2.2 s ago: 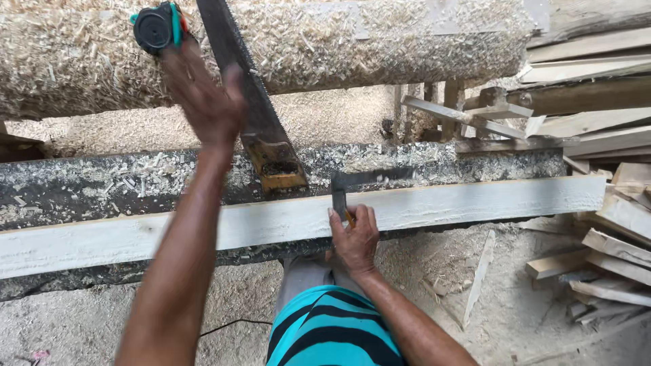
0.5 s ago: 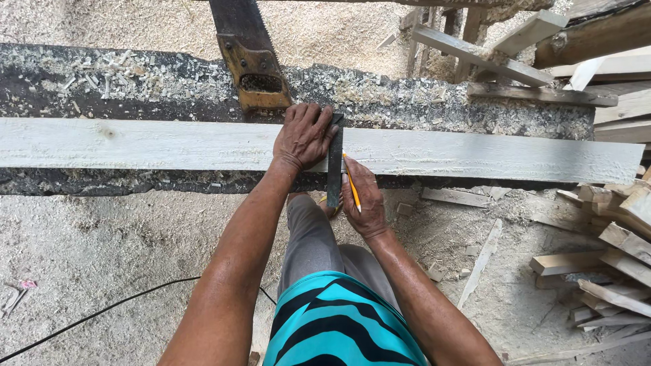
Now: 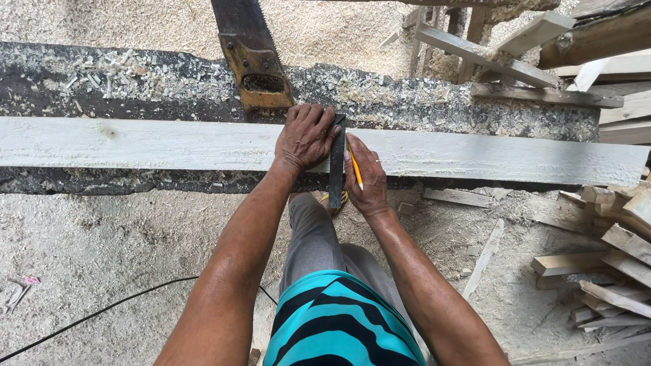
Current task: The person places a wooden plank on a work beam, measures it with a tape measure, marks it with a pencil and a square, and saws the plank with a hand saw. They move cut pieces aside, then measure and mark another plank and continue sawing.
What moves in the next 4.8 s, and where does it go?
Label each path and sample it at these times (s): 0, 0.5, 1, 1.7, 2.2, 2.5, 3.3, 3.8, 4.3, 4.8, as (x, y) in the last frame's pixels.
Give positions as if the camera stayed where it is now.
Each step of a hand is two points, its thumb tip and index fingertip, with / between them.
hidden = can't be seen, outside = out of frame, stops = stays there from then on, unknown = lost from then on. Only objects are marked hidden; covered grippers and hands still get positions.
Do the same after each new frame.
metal try square: (337, 161) (337, 162) (346, 151) outside outside outside outside hidden hidden hidden
yellow pencil: (356, 169) (358, 199) (355, 159) outside outside outside outside hidden hidden hidden
hand saw with wooden handle: (250, 46) (250, 46) (250, 46) (250, 46) (267, 30) outside (473, 186) (587, 217) (605, 176) (593, 173)
long pale wooden plank: (310, 148) (310, 148) (310, 148) (310, 148) (310, 148) (310, 148) (378, 159) (500, 174) (585, 164) (578, 160)
left hand: (340, 125)/(333, 106) (340, 126)/(333, 109) (341, 125)/(338, 109) (317, 140)/(301, 105) (262, 58)/(257, 53) (300, 47)/(290, 43) (340, 174)/(352, 129) (469, 193)/(501, 146) (554, 191)/(573, 136) (574, 139)/(548, 136)
right hand: (347, 156)/(348, 135) (347, 184)/(347, 164) (349, 166)/(354, 164) outside outside (290, 76)/(310, 50) (518, 285)/(515, 276) (602, 296)/(588, 294) outside outside

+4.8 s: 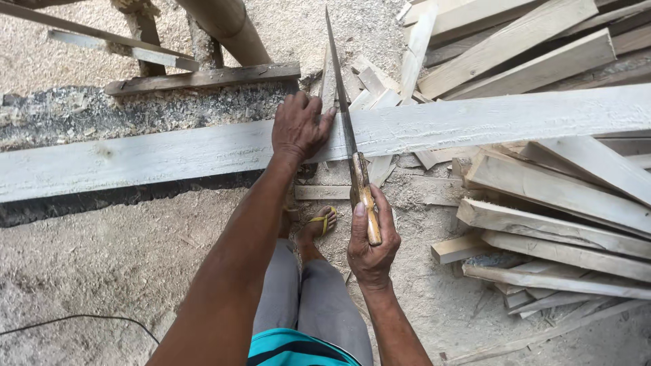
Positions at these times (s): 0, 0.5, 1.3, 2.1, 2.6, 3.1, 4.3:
hand saw with wooden handle: (352, 147) (348, 147) (354, 183) (352, 180) (354, 196) (356, 221) (333, 98)
long pale wooden plank: (315, 137) (314, 140) (327, 141) (324, 144) (326, 145) (329, 145) (315, 145)
left hand: (333, 112)/(315, 115) (333, 115)/(320, 116) (335, 122)/(323, 121) (335, 125)/(324, 123) (335, 126)/(324, 121) (335, 131)/(323, 127) (328, 130)/(318, 134)
right hand: (361, 208)/(372, 186) (357, 206)/(369, 184) (368, 245)/(376, 220) (364, 246)/(377, 222) (368, 271)/(384, 244) (367, 293)/(381, 266) (336, 144)/(334, 138)

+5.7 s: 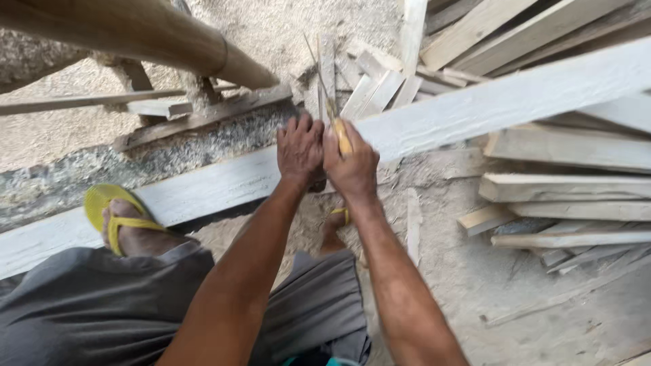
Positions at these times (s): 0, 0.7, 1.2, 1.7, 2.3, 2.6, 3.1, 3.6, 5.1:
hand saw with wooden handle: (329, 102) (372, 240) (371, 239) (370, 236) (342, 152) (370, 247) (372, 260) (367, 259) (361, 245)
long pale wooden plank: (317, 153) (324, 152) (320, 155) (322, 157) (323, 155) (319, 158) (320, 162) (322, 169) (268, 187)
left hand: (329, 130)/(321, 128) (331, 133)/(323, 136) (332, 131)/(323, 136) (329, 133)/(320, 138) (329, 132)/(320, 137) (328, 130)/(320, 135) (327, 134)/(320, 138) (330, 138)/(321, 140) (392, 159)/(380, 143)
right hand: (338, 151)/(340, 139) (390, 306)/(401, 276) (391, 312)/(402, 283) (385, 301)/(395, 270) (349, 195)/(343, 197) (389, 315)/(401, 286) (387, 329)/(396, 299) (387, 337)/(397, 313) (365, 302)/(381, 274)

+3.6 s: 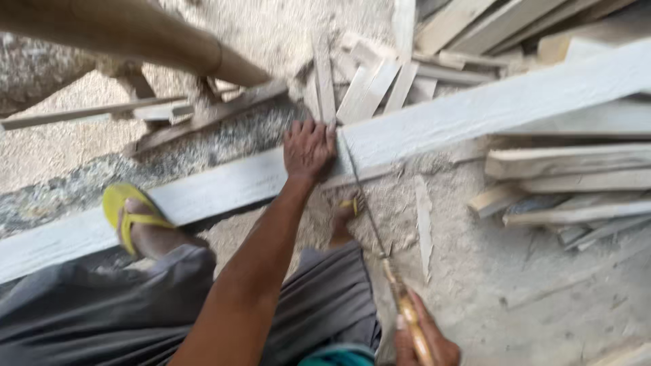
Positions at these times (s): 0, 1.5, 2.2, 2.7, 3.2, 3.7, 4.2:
hand saw with wooden handle: (378, 242) (371, 229) (360, 183) (360, 190) (360, 204) (358, 177) (404, 219)
long pale wooden plank: (325, 154) (274, 175) stops
short pale wooden board: hidden hidden hidden hidden hidden (505, 108) (452, 84)
left hand: (332, 127)/(323, 130) (396, 143)/(382, 129) (393, 141)/(382, 134) (396, 142)/(380, 121) (396, 142)/(378, 134) (397, 141)/(384, 140) (395, 145)/(375, 156)
right hand: (405, 317)/(413, 292) (379, 284)/(394, 256) (367, 230)/(375, 201) (370, 238)/(380, 209) (367, 255)/(379, 226) (353, 194)/(354, 186) (407, 254)/(413, 234)

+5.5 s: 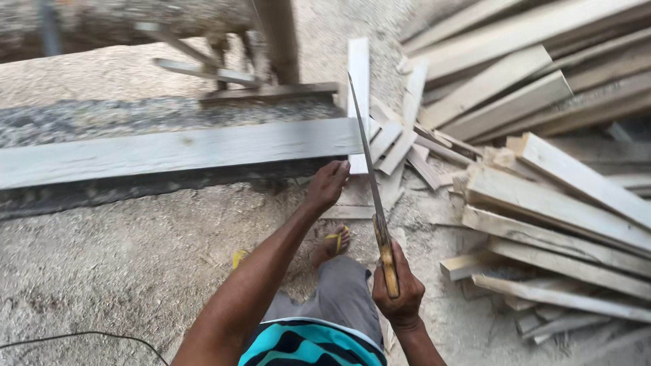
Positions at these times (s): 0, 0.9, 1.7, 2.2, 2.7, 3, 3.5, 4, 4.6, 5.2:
teal and black tape measure: hidden hidden outside outside (44, 112) (130, 171) (184, 176) (271, 162) (209, 158) (88, 172)
yellow pencil: hidden outside outside outside outside (53, 122) (311, 140) (272, 166) (263, 154) (72, 159)
hand saw with wooden handle: (373, 188) outside (10, 44) outside stops
left hand: (349, 162)/(350, 170) (36, 159)/(57, 159) (16, 70)/(26, 70) outside (20, 99)/(45, 112) (120, 168)/(132, 165) (196, 173)/(178, 177) (279, 159)/(260, 153) (220, 160)/(197, 157) (94, 175)/(74, 172)
right hand: (382, 265)/(397, 239) (65, 207)/(66, 175) outside (100, 43)/(100, 22) (78, 100)/(82, 106) (125, 159)/(139, 159) (321, 158)/(332, 157) (293, 190)/(298, 184) (288, 169)/(280, 173) (134, 176)/(141, 172)

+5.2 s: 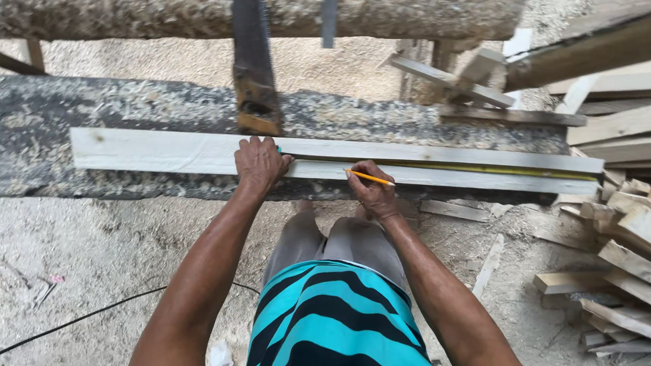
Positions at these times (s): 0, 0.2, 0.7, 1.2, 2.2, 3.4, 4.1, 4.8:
teal and black tape measure: (275, 150) (264, 152) (274, 158) (274, 159) (274, 159) (300, 151) (277, 133) outside
metal try square: (329, 20) (329, 20) (329, 20) (329, 20) (329, 20) (329, 20) (329, 20) outside
yellow pencil: (370, 178) (347, 177) (345, 178) (344, 179) (348, 177) (360, 165) (349, 104) (356, 59)
left hand: (291, 159)/(269, 151) (279, 158)/(256, 151) (285, 162)/(261, 156) (284, 163)/(261, 156) (282, 163)/(260, 157) (316, 153)/(294, 150) (287, 132)/(270, 141) outside
right hand: (348, 173)/(354, 170) (327, 169)/(333, 165) (325, 167)/(332, 165) (326, 168)/(331, 166) (327, 171)/(331, 172) (348, 167)/(355, 153) (348, 113)/(347, 115) (330, 65)/(329, 68)

